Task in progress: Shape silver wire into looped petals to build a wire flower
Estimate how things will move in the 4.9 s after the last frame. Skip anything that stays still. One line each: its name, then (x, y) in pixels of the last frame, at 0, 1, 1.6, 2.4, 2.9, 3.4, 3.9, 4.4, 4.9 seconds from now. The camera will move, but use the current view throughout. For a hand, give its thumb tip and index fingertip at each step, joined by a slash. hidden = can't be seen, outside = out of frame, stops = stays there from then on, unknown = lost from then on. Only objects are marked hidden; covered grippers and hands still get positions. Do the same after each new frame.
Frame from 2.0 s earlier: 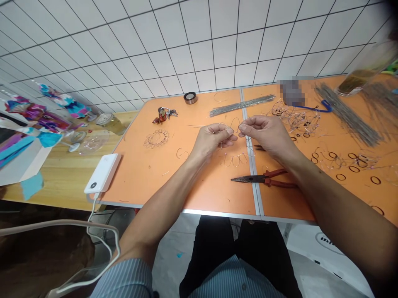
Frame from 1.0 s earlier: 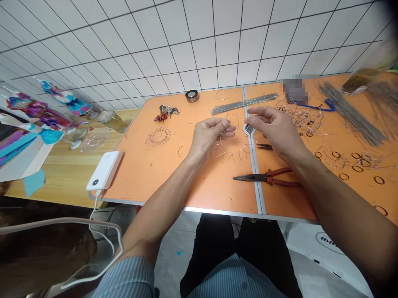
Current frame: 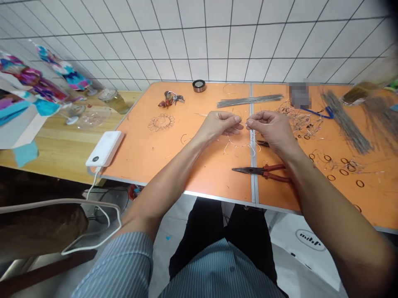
looped silver wire flower: (240, 137) (233, 114) (234, 117) (234, 106) (235, 108) (237, 108) (236, 112) (239, 112) (237, 117)
left hand: (245, 117)/(240, 122) (228, 105)/(227, 109) (232, 110)/(229, 114) (225, 104)/(231, 100) (221, 112)/(221, 99) (229, 103)/(227, 110) (234, 105)/(229, 108) (234, 107)/(230, 108) (236, 110)/(232, 109)
right hand: (244, 122)/(250, 122) (240, 105)/(249, 109) (240, 104)/(247, 111) (260, 81)/(247, 106) (249, 103)/(254, 106) (247, 105)/(251, 108) (245, 103)/(250, 107) (250, 95)/(252, 105) (247, 100)/(251, 108)

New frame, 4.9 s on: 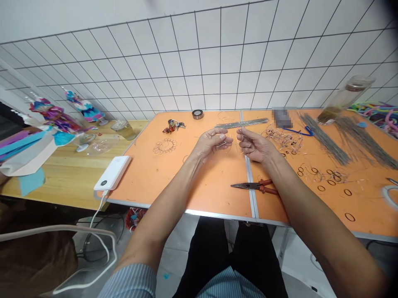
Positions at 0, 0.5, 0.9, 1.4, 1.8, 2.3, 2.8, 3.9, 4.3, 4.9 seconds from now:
looped silver wire flower: (230, 139) (227, 144) (227, 148) (228, 151) (228, 152) (226, 152) (226, 150) (228, 151) (229, 150) (225, 142)
left hand: (229, 134)/(226, 132) (226, 131)/(225, 134) (228, 135)/(226, 139) (232, 141)/(229, 143) (232, 143)/(229, 144) (227, 132)/(227, 137) (226, 135)/(226, 138) (229, 139)/(224, 140) (223, 137)/(221, 137) (217, 133)/(215, 132)
right hand: (236, 126)/(241, 131) (235, 129)/(237, 134) (233, 135)/(237, 140) (232, 135)/(239, 140) (233, 135)/(236, 139) (230, 140)/(237, 145) (230, 141)/(238, 145) (231, 133)/(234, 142) (232, 131)/(235, 139) (230, 138)/(236, 144)

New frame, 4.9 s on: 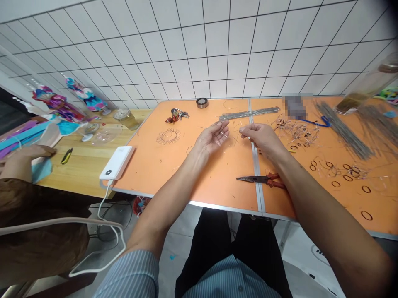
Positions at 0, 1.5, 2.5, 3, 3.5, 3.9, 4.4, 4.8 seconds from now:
looped silver wire flower: (231, 132) (225, 124) (215, 121) (216, 118) (216, 120) (234, 127) (238, 138) (239, 140)
left hand: (223, 123)/(221, 122) (218, 121)/(216, 121) (214, 120)/(213, 121) (208, 119)/(209, 119) (210, 123)/(209, 120) (224, 125)/(224, 124) (235, 132)/(235, 132) (242, 134)/(239, 136)
right hand: (238, 129)/(243, 135) (249, 125)/(249, 129) (227, 149)/(226, 151) (253, 165)/(255, 174) (256, 162)/(253, 167) (271, 128)/(266, 130) (258, 134)/(253, 130) (256, 138)/(252, 138)

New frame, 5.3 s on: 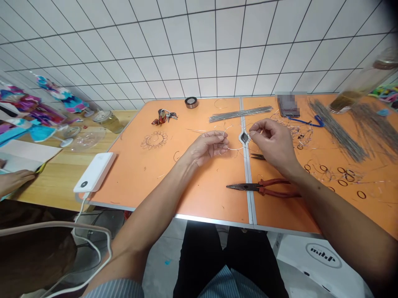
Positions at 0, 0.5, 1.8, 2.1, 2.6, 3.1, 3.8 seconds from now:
looped silver wire flower: (230, 144) (233, 144) (232, 150) (232, 150) (232, 152) (238, 151) (239, 155)
left hand: (226, 137)/(225, 136) (228, 139)/(226, 137) (232, 134)/(228, 140) (232, 132)/(229, 142) (230, 134)/(230, 144) (248, 161)/(239, 122) (236, 138)/(231, 143)
right hand: (252, 134)/(251, 134) (249, 133)/(257, 129) (244, 140)/(244, 143) (243, 139)/(244, 143) (239, 146)/(240, 150) (244, 136)/(246, 141) (243, 137)/(244, 142)

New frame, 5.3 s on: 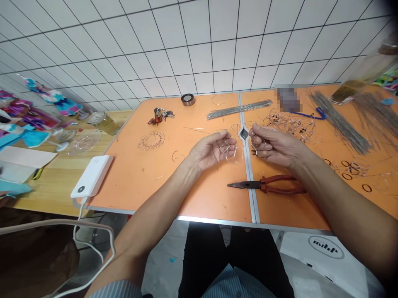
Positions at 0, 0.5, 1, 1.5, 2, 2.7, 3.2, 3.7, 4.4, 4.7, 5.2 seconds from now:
looped silver wire flower: (240, 146) (238, 143) (234, 159) (240, 155) (241, 151) (242, 151) (245, 153) (249, 155) (249, 155) (249, 156) (246, 155)
left hand: (227, 133)/(228, 137) (226, 132)/(226, 134) (228, 123)/(229, 135) (235, 135)/(232, 143) (230, 131)/(231, 136) (230, 137)/(231, 143) (233, 144)/(235, 142) (244, 152)/(243, 143) (243, 155)/(244, 146) (240, 153)/(243, 140) (238, 148)/(235, 151)
right hand: (247, 126)/(252, 135) (243, 130)/(246, 133) (241, 143)/(247, 147) (243, 138)/(244, 143) (247, 133)/(247, 139) (246, 135)/(243, 140) (244, 135)/(244, 138) (243, 138)/(249, 137) (244, 139)/(248, 139) (240, 146)/(247, 147) (242, 138)/(249, 142)

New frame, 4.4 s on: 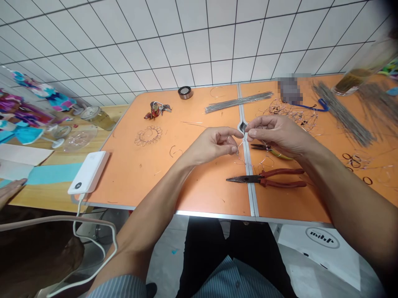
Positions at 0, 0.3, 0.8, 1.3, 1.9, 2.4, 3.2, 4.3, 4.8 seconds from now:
looped silver wire flower: (249, 149) (249, 149) (246, 149) (245, 151) (244, 151) (242, 150) (237, 145) (237, 152) (233, 147)
left hand: (243, 149)/(243, 140) (239, 147)/(243, 133) (237, 141)/(234, 145) (235, 142)/(234, 145) (243, 135)/(233, 145) (238, 135)/(230, 143) (232, 130)/(231, 135) (238, 140)/(229, 141) (228, 129)/(222, 136)
right hand: (243, 132)/(248, 132) (240, 140)/(247, 140) (242, 131)/(248, 135) (237, 138)/(246, 139) (239, 139)/(250, 140) (242, 139)/(252, 140) (247, 134)/(246, 136) (242, 138)/(242, 139) (243, 127)/(243, 134)

